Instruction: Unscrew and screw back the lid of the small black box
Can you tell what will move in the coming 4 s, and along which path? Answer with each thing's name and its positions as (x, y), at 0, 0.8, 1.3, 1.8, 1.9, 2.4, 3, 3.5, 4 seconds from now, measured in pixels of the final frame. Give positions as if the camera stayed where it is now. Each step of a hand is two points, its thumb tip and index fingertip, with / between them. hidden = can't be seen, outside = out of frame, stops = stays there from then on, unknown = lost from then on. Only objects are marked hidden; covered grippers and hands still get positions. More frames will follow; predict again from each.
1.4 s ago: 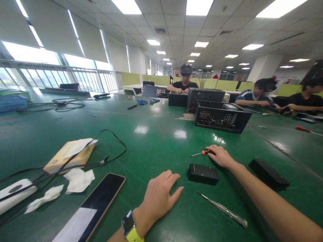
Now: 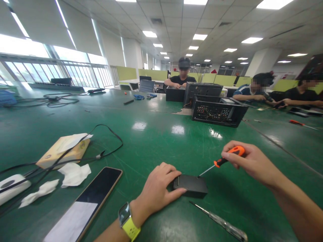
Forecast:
orange and black screwdriver: (222, 161) (220, 164) (212, 170) (211, 171) (212, 172) (222, 177) (225, 179) stops
clear tester screwdriver: (220, 221) (220, 221) (220, 221) (220, 221) (220, 221) (220, 221) (221, 208) (228, 201) (222, 185)
right hand: (221, 153)/(224, 158) (228, 154)/(228, 158) (219, 157)/(219, 161) (219, 160)/(218, 160) (222, 164)/(217, 159) (232, 181)/(227, 175) (227, 216)/(229, 220) (232, 202)/(231, 207) (228, 189)/(219, 182)

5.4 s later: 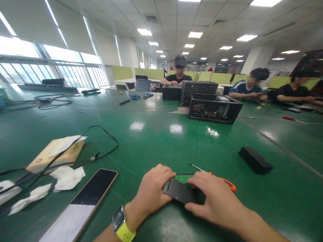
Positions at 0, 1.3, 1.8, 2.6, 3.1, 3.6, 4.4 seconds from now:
small black box: (182, 189) (185, 181) (255, 153) (236, 149) stops
small black box: (255, 160) (255, 160) (255, 160) (228, 154) (181, 191) stops
orange and black screwdriver: (222, 180) (222, 180) (222, 180) (222, 180) (217, 177) (223, 176) (213, 166)
left hand: (174, 188)/(178, 178) (180, 191)/(176, 170) (172, 175)/(172, 166) (176, 180)/(176, 167) (183, 199)/(180, 182) stops
right hand: (189, 207)/(187, 191) (195, 192)/(188, 178) (250, 153)/(257, 149) (239, 164)/(238, 153) (226, 180)/(226, 179) (233, 172)/(228, 170) (220, 160)/(218, 163)

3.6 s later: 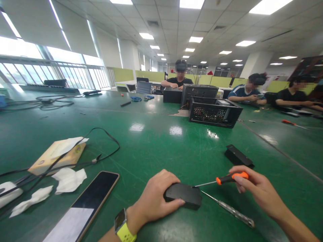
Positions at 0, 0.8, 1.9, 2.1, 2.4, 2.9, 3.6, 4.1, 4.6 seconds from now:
orange and black screwdriver: (225, 179) (216, 170) (216, 172) (215, 173) (207, 178) (205, 178) (207, 186) (217, 184) (217, 186)
right hand: (234, 176)/(229, 174) (221, 164)/(219, 167) (217, 166)/(229, 174) (221, 170)/(223, 173) (213, 172)/(215, 176) (210, 171)/(213, 177) (213, 184)/(221, 189) (226, 192)/(228, 190) (237, 217)/(236, 220)

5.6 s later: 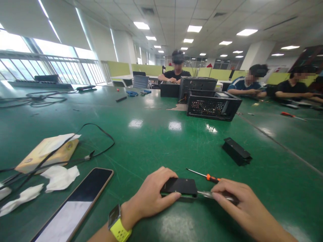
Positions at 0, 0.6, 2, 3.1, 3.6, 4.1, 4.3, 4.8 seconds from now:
small black box: (237, 151) (237, 151) (237, 151) (181, 181) (184, 182) stops
small black box: (179, 188) (179, 186) (255, 151) (265, 161) stops
clear tester screwdriver: (210, 195) (202, 200) (227, 227) stops
left hand: (179, 194)/(179, 182) (179, 193)/(180, 183) (173, 183)/(172, 164) (176, 190)/(176, 170) (178, 188)/(178, 171) (176, 186)/(177, 170) (175, 187)/(176, 172) (176, 188)/(179, 170)
right hand: (212, 194)/(213, 202) (206, 202)/(202, 206) (260, 156)/(264, 157) (182, 197)/(179, 174) (190, 191)/(189, 174) (190, 190)/(187, 175) (191, 191)/(188, 175) (196, 192)/(190, 178)

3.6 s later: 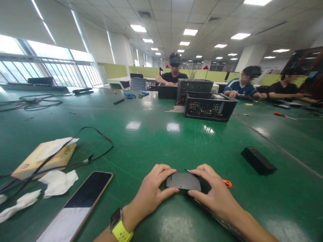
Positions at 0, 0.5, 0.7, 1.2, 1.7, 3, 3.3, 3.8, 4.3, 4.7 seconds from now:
orange and black screwdriver: (225, 182) (225, 182) (225, 182) (225, 182) (225, 182) (211, 179) (227, 171) (224, 169) (222, 169) (207, 159)
right hand: (189, 191)/(187, 174) (189, 190)/(186, 175) (190, 191)/(187, 176) (195, 192)/(189, 178) (196, 191)/(190, 176) (221, 186)/(219, 179) (237, 167)/(230, 165) (235, 165)/(229, 162) (234, 167)/(229, 163) (204, 150)/(224, 160)

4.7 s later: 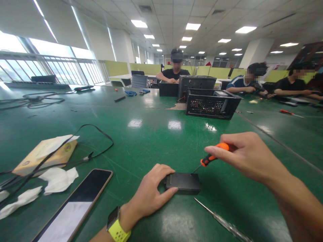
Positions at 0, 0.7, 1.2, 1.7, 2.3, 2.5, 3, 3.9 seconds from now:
orange and black screwdriver: (209, 159) (201, 166) (203, 177) (213, 171) stops
clear tester screwdriver: (226, 224) (226, 224) (226, 224) (226, 224) (220, 206) (222, 203) (214, 181) (221, 192)
right hand: (206, 149)/(227, 160) (204, 153)/(204, 161) (207, 174)/(225, 179) (221, 179)/(222, 177) (231, 213)/(237, 217) (229, 208)/(237, 214) (219, 184)/(211, 178) (220, 195)/(214, 192)

